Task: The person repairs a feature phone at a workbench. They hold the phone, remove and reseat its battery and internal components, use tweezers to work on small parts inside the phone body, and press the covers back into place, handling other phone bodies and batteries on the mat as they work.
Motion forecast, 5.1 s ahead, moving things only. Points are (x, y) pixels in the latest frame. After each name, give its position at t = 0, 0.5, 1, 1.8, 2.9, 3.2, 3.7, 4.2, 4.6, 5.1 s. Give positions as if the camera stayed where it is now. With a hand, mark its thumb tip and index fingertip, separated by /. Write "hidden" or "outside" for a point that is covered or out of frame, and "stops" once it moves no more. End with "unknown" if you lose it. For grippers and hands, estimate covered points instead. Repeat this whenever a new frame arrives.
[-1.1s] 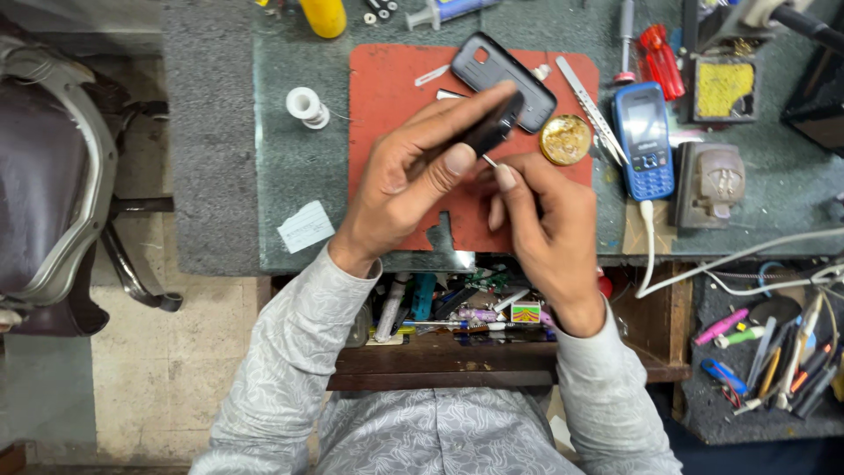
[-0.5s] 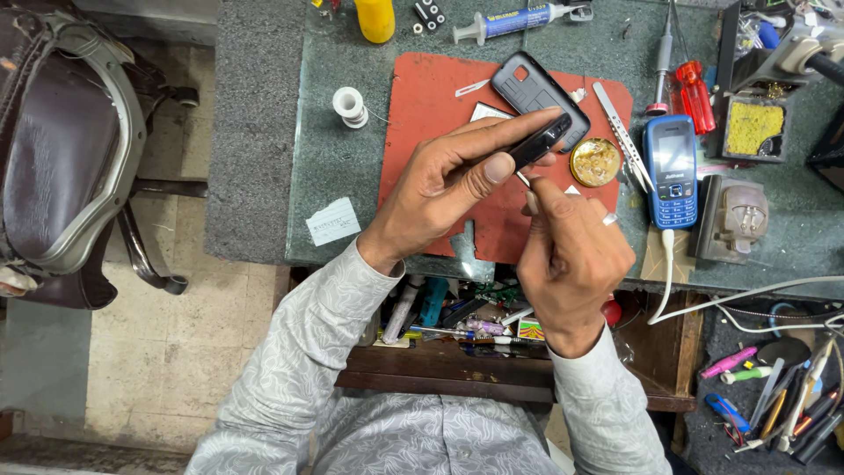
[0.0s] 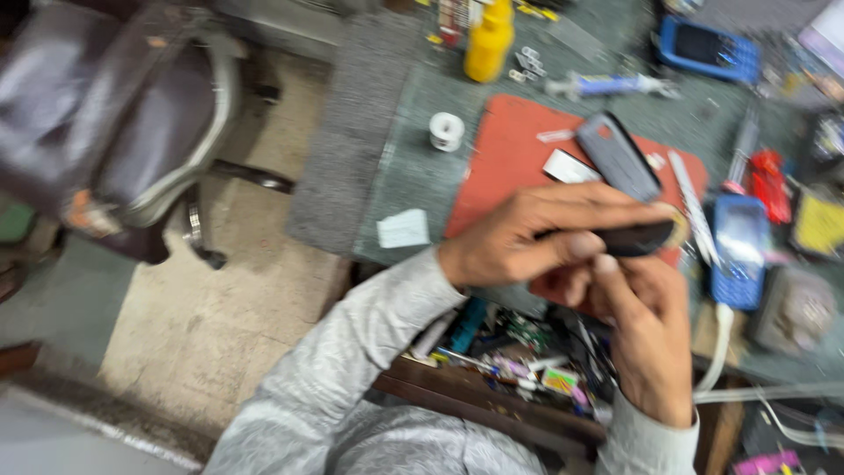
black feature phone body: (625, 239) (627, 201) (635, 226) (600, 258) (562, 196) (538, 225) (520, 236) (538, 244) stops
thin metal hand tool: hidden hidden hidden (580, 350) (623, 260) (645, 261) (618, 252) (600, 224) (587, 221) (589, 222)
left hand: (598, 244)/(643, 216) (613, 216)/(636, 190) (600, 233)/(642, 211) (579, 257)/(628, 236) (557, 175)/(590, 134) (554, 220)/(551, 172) (519, 285)/(552, 222) (562, 283)/(568, 189) (558, 281)/(563, 189) (563, 256)/(568, 200)
right hand: (605, 258)/(580, 271) (625, 220)/(616, 218) (620, 253)/(600, 261) (603, 278)/(566, 296) (611, 254)/(645, 242) (641, 259)/(684, 244) (626, 252)/(647, 226) (602, 224)/(616, 193) (591, 222)/(601, 192) (578, 221)/(590, 192)

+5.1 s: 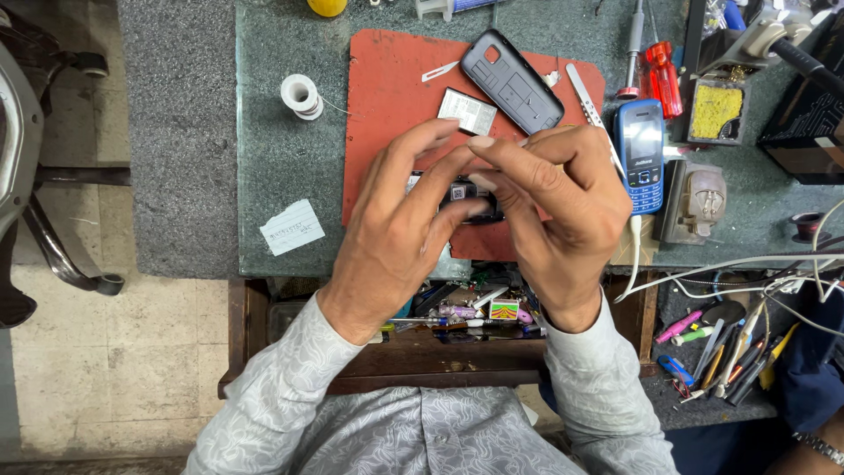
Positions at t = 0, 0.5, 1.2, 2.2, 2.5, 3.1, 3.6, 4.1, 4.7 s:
thin metal hand tool: (495, 169) (498, 169) hidden (497, 169) (521, 174) (632, 156) (522, 217) hidden hidden
left hand: (476, 210)/(467, 149) (470, 179)/(477, 167) (481, 179)/(471, 158) (444, 170)/(458, 142) (468, 197)/(469, 167) (503, 120)/(546, 87) (422, 213)/(464, 184) (428, 221)/(464, 192) (451, 240)/(477, 212)
right hand: (483, 169)/(488, 138) (485, 167)/(507, 166) (490, 160)/(489, 146) (506, 157)/(509, 127) (544, 160)/(552, 132) (673, 151)/(708, 122) (528, 208)/(535, 189) (501, 210)/(509, 194) (480, 230)/(489, 209)

